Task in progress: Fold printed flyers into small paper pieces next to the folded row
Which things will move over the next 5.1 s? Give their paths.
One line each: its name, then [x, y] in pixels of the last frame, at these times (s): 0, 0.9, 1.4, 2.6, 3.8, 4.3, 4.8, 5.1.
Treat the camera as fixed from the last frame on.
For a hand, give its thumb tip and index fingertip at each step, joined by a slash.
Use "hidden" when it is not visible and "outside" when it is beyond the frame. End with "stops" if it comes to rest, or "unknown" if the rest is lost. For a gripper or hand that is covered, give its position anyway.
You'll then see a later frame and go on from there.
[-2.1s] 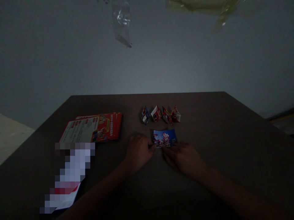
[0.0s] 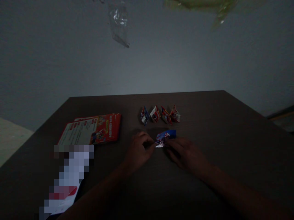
blue and red printed flyer: [164, 138] [165, 144] [163, 146] [162, 141] [168, 138] stops
left hand: [155, 144]/[154, 144] [155, 144]/[155, 145] [156, 142]/[157, 145] [155, 143]/[158, 143] [155, 144]/[158, 144] [156, 145]/[156, 146] [166, 159]/[168, 148] [167, 161]/[166, 145]
right hand: [170, 151]/[165, 142] [171, 152]/[167, 149] [168, 160]/[163, 155] [165, 163]/[158, 158] [168, 144]/[172, 152] [170, 144]/[169, 150] [171, 141]/[171, 147] [171, 142]/[171, 146]

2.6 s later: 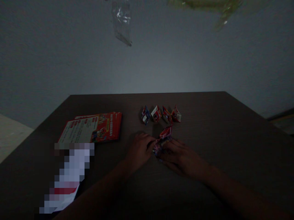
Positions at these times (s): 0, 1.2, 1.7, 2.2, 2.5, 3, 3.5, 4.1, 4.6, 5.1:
blue and red printed flyer: [163, 141] [168, 138] stops
left hand: [156, 143]/[158, 143] [156, 144]/[158, 144] [157, 145]/[156, 146] [166, 159]/[168, 148] [167, 161]/[167, 145] [166, 159]/[161, 147] stops
right hand: [165, 163]/[158, 158] [169, 145]/[172, 152] [170, 144]/[169, 150] [171, 142]/[171, 147] stops

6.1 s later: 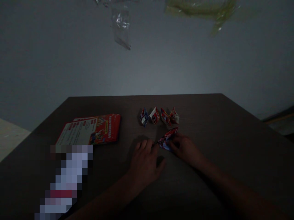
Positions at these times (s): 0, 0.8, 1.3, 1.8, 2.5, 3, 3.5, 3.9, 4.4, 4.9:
blue and red printed flyer: [168, 139] [168, 139] [167, 139] [168, 138] [167, 139] [167, 139] [168, 141] [169, 143] [171, 146] [167, 149]
left hand: [164, 158]/[160, 148] [163, 158]/[159, 148] [163, 158]/[161, 147] [163, 158]/[162, 147] [164, 160]/[165, 152] [164, 159]/[165, 152] [161, 158]/[164, 150] [162, 157]/[164, 151] [163, 156]/[163, 153] [164, 156]/[165, 148]
right hand: [169, 143]/[171, 148] [170, 142]/[172, 148] [169, 142]/[171, 149] [170, 142]/[171, 148] [170, 142]/[171, 148] [167, 146]/[173, 149] [173, 152]/[178, 151] [182, 157]/[184, 152] [176, 137]/[175, 133] [173, 143]/[175, 139]

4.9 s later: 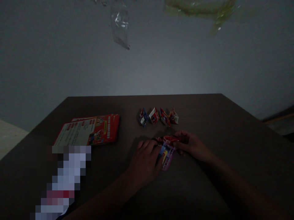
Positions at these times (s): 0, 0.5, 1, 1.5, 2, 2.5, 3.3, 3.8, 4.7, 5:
left hand: [163, 157]/[164, 149] [161, 158]/[165, 149] [158, 159]/[166, 148] [160, 158]/[165, 148] [158, 159]/[166, 148] [166, 163]/[167, 148] [169, 172]/[164, 149] [167, 165]/[165, 149] [167, 168]/[167, 151] [166, 164]/[167, 158]
right hand: [173, 144]/[174, 140] [170, 142]/[167, 134] [171, 143]/[167, 141] [173, 145]/[169, 142] [172, 149]/[165, 145] [172, 153]/[162, 145] [167, 151]/[161, 141] [166, 152]/[162, 143] [168, 151]/[165, 148] [169, 153]/[163, 148]

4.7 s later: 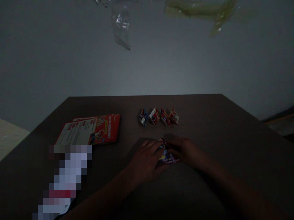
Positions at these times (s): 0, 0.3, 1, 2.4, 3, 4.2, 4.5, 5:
left hand: [168, 168]/[167, 150] [166, 163]/[167, 157] [163, 157]/[165, 155] [161, 153]/[159, 151] [157, 151]/[151, 152] [149, 154]/[143, 155] [147, 156]/[140, 156] [145, 156]/[141, 155]
right hand: [169, 151]/[165, 148] [170, 153]/[164, 147] [169, 157]/[166, 157] [166, 151]/[166, 149] [166, 151]/[166, 145] [175, 150]/[175, 144] [178, 149]/[178, 144] [181, 149]/[179, 145]

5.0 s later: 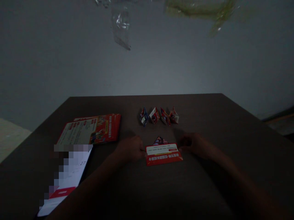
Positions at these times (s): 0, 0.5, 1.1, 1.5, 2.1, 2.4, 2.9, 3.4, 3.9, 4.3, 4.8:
blue and red printed flyer: [163, 152] [164, 148] [165, 149] [165, 149] [166, 148] [165, 147] [165, 145] [166, 143] [169, 144] [164, 142] [172, 149]
left hand: [145, 155]/[141, 155] [159, 155]/[159, 149] [162, 153]/[162, 147] [164, 153]/[162, 146] [163, 159]/[164, 147] [160, 156]/[162, 147] [157, 152]/[160, 148] [158, 148]/[161, 146] [161, 150]/[165, 147] [160, 149]/[161, 140] [154, 149]/[160, 133]
right hand: [181, 148]/[179, 144] [178, 147]/[175, 144] [172, 141]/[171, 143] [173, 142]/[173, 144] [174, 141]/[176, 144] [174, 140]/[178, 145] [174, 140]/[178, 145] [174, 140]/[173, 139] [172, 146]/[171, 143] [176, 141]/[176, 140] [178, 134]/[176, 130]

